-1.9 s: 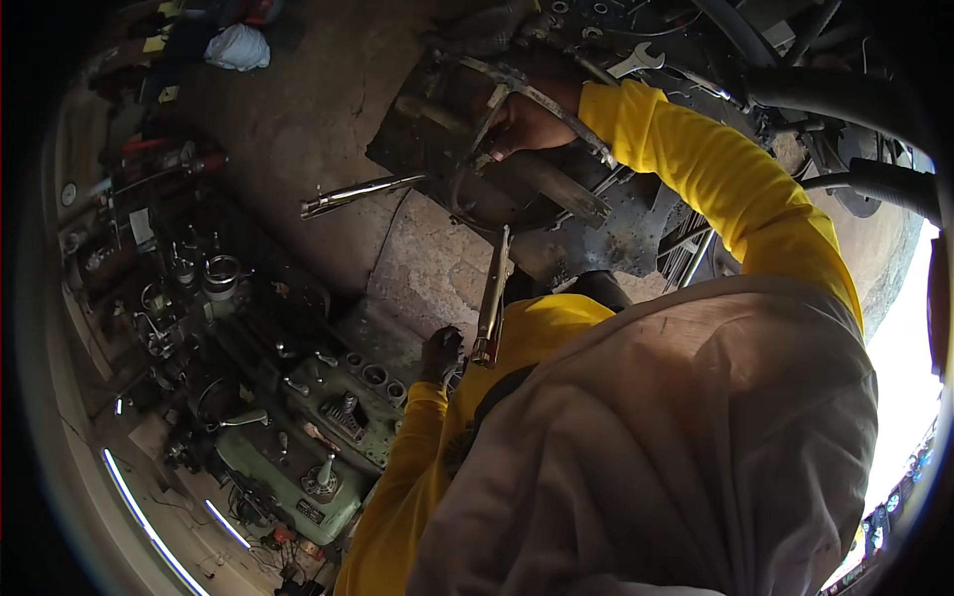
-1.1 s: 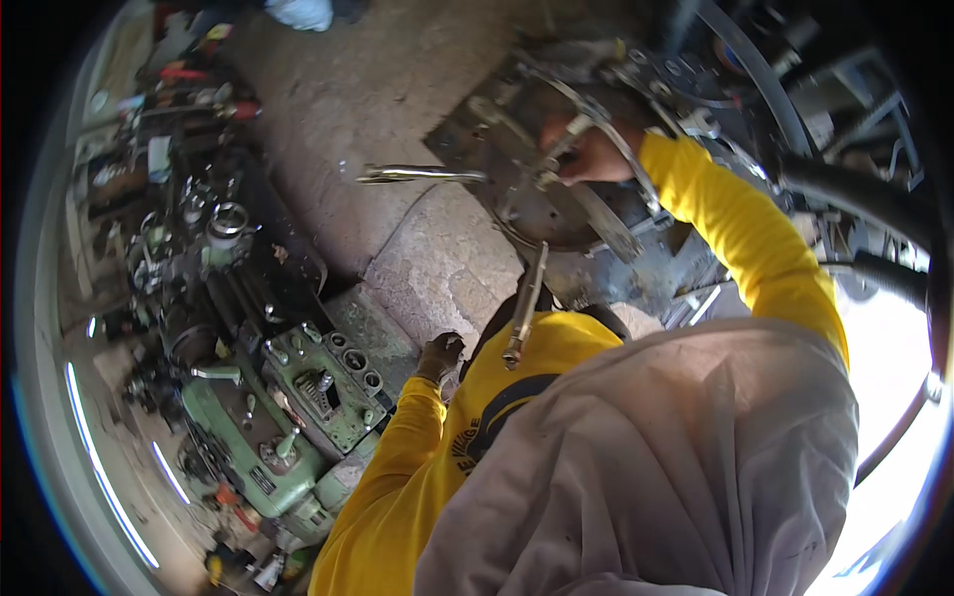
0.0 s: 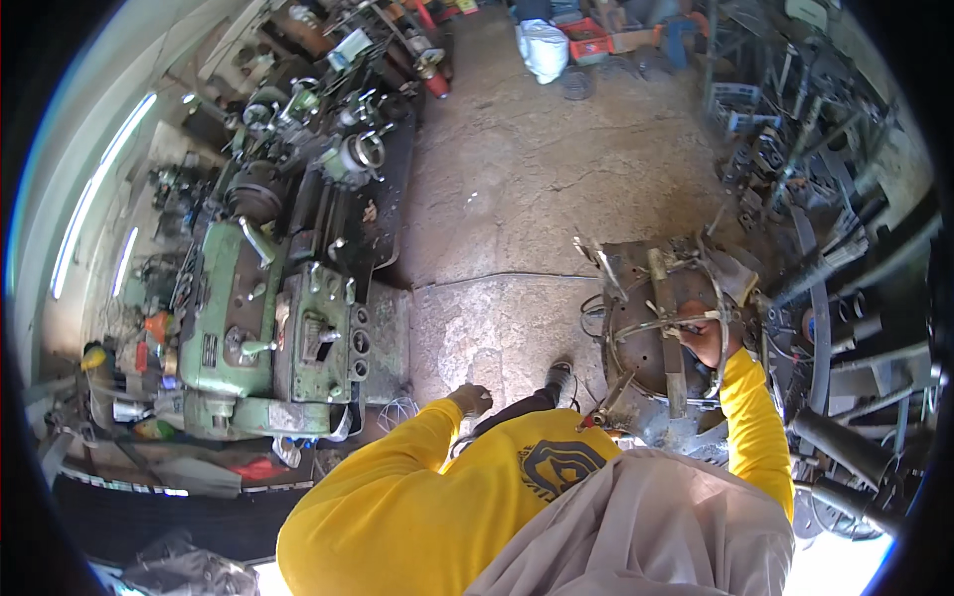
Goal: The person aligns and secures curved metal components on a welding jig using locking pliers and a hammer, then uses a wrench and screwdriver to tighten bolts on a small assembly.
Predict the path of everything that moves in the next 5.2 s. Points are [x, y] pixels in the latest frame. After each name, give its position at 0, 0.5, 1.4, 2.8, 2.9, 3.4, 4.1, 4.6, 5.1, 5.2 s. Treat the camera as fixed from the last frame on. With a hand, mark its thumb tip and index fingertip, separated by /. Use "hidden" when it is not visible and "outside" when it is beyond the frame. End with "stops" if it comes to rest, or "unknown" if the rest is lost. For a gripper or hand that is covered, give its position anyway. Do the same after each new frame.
right hand: [676, 341]/[674, 330] [680, 331]/[680, 324] [662, 325]/[655, 308] [714, 305]/[713, 292] [727, 299]/[728, 293] [733, 319]/[740, 312] [665, 328]/[663, 319] [686, 316]/[684, 305] [774, 314]/[777, 305] [778, 319]/[781, 310]

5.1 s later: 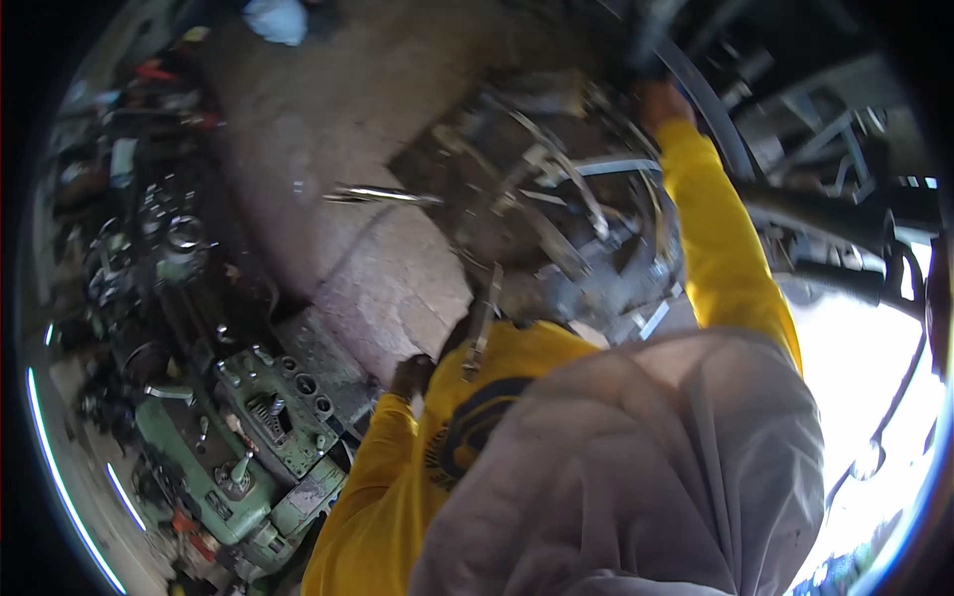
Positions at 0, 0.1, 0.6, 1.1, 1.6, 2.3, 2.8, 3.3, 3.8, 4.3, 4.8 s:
right hand: [637, 99]/[635, 88] [644, 103]/[643, 92] [641, 106]/[640, 97] [640, 105]/[651, 96] [574, 150]/[574, 148] [507, 195]/[503, 191] [532, 149]/[522, 131] [629, 116]/[624, 98] [618, 127]/[611, 119] [616, 128]/[602, 125] [623, 127]/[618, 114]

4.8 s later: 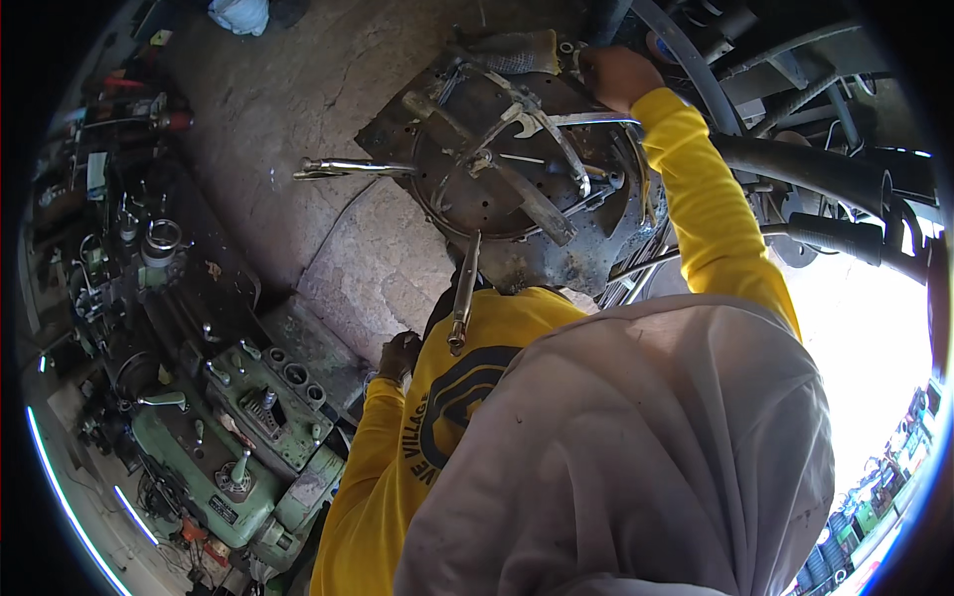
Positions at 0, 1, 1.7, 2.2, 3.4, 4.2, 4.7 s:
small steel hex nut: hidden hidden hidden hidden hidden [470, 122] [478, 155]
right hand: [593, 85]/[587, 72] [481, 160]/[462, 144] [597, 76]/[608, 69] [600, 72]/[601, 69] [471, 160]/[469, 150] [476, 143]/[458, 121] [480, 172]/[459, 149]

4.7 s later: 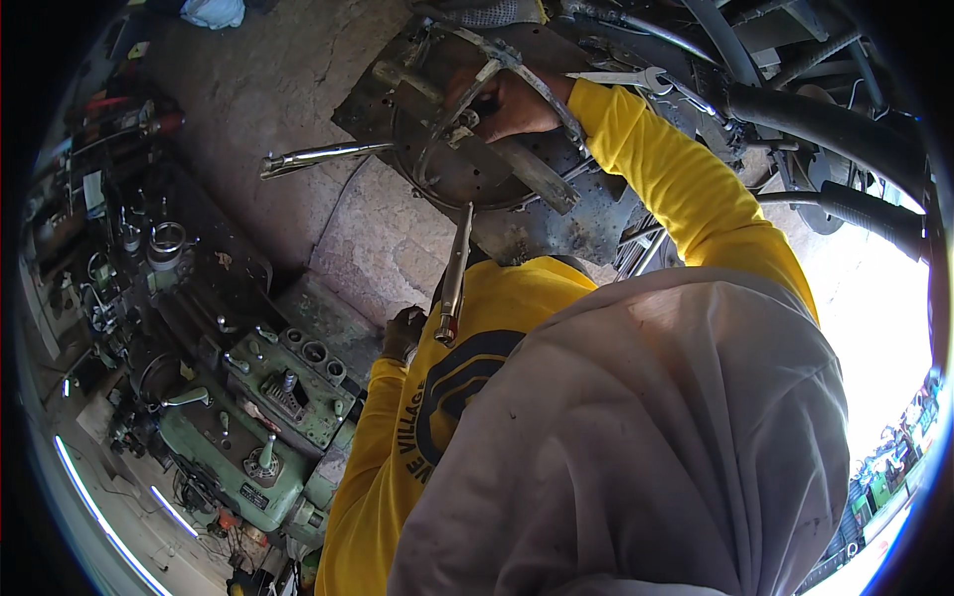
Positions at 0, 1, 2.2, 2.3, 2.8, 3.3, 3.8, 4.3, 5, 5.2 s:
large silver open-end wrench: [593, 76] [593, 76] [593, 76] [593, 76] [593, 76] [580, 81] [582, 85] [546, 70] [538, 113] [547, 109]
left hand: [422, 314]/[416, 310] [419, 314]/[415, 308] [422, 312]/[420, 306] [420, 309]/[416, 303] [420, 306]/[416, 301] [423, 305]/[418, 299] [419, 297]/[415, 292] [399, 187]/[392, 167] [431, 155]/[420, 141] [430, 156]/[420, 142]
right hand: [469, 137]/[445, 114] [476, 130]/[468, 111] [467, 135]/[456, 113] [465, 132]/[455, 113] [477, 114]/[468, 89] [611, 86]/[613, 61] [611, 76]/[607, 59] [556, 50]/[550, 30] [567, 95]/[568, 81] [574, 100]/[578, 90]

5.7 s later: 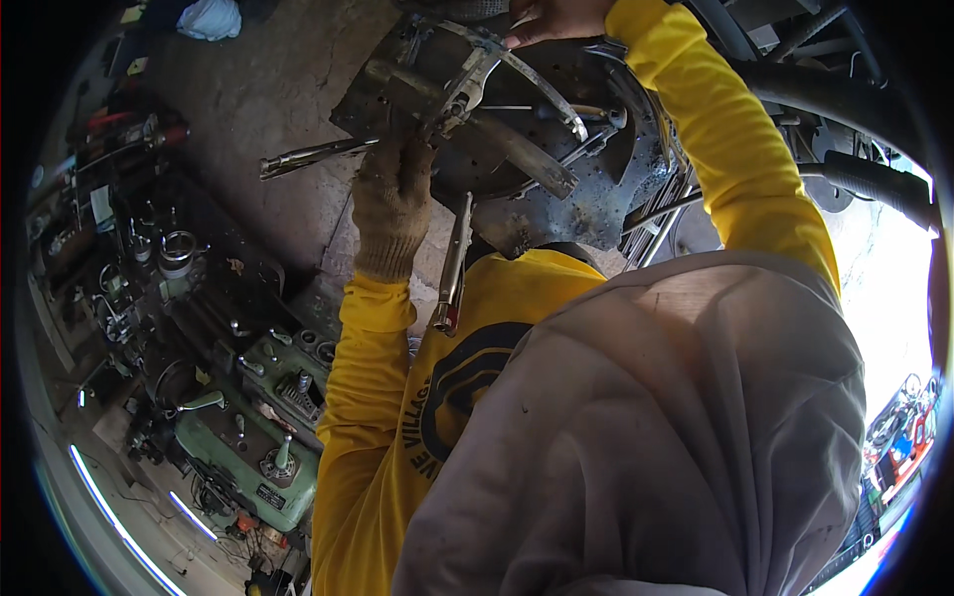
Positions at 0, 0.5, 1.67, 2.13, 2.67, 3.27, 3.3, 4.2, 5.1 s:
large silver open-end wrench: [502, 45] [478, 52] [458, 51] [515, 89] [530, 83] [467, 53] [465, 54] [505, 56] [497, 70]
right hand: [516, 36]/[515, 17] [501, 41]/[500, 16] [458, 20]/[449, 7] [538, 71]/[553, 58] [560, 76]/[570, 63] [479, 32]/[480, 10] [472, 32]/[473, 10] [533, 38]/[543, 24] [529, 54]/[536, 40]

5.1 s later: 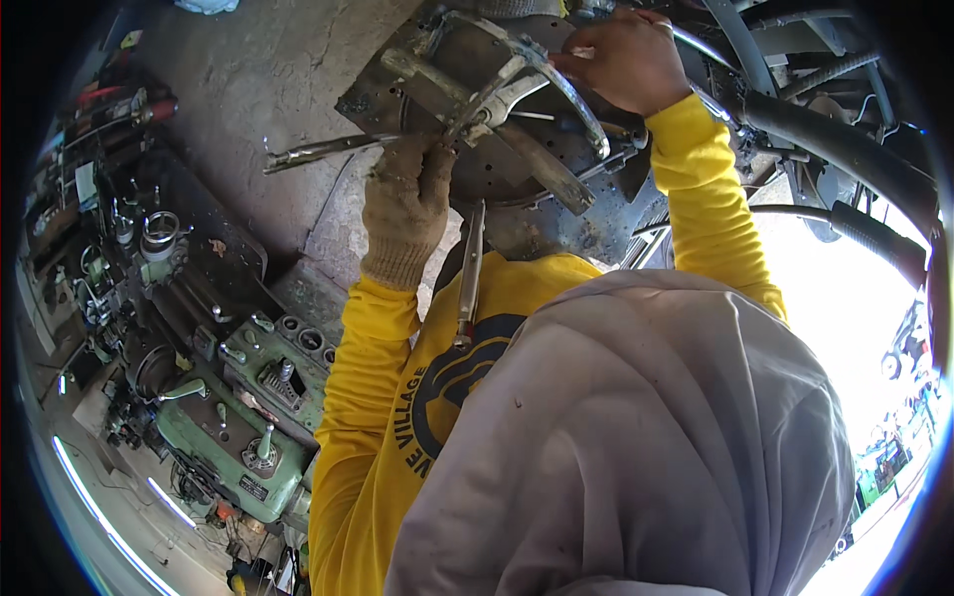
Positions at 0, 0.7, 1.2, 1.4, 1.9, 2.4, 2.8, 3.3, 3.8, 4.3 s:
large silver open-end wrench: [540, 79] [554, 94] [528, 56] [503, 56] [484, 57] [520, 59] [520, 62] [549, 87] [562, 94] [565, 71]
left hand: [446, 155]/[437, 144] [447, 150]/[439, 139] [445, 114]/[427, 89] [445, 65]/[423, 43] [453, 60]/[436, 56] [439, 68]/[436, 56] [434, 66]/[433, 53] [435, 63]/[437, 51] [435, 60]/[437, 48] [419, 65]/[419, 49]
right hand: [565, 62]/[573, 48] [571, 93]/[583, 79] [558, 41]/[569, 23] [519, 30]/[523, 8] [495, 32]/[480, 9] [536, 50]/[529, 33] [552, 51]/[568, 20] [570, 83]/[585, 44] [582, 91]/[593, 54] [603, 64]/[616, 48]

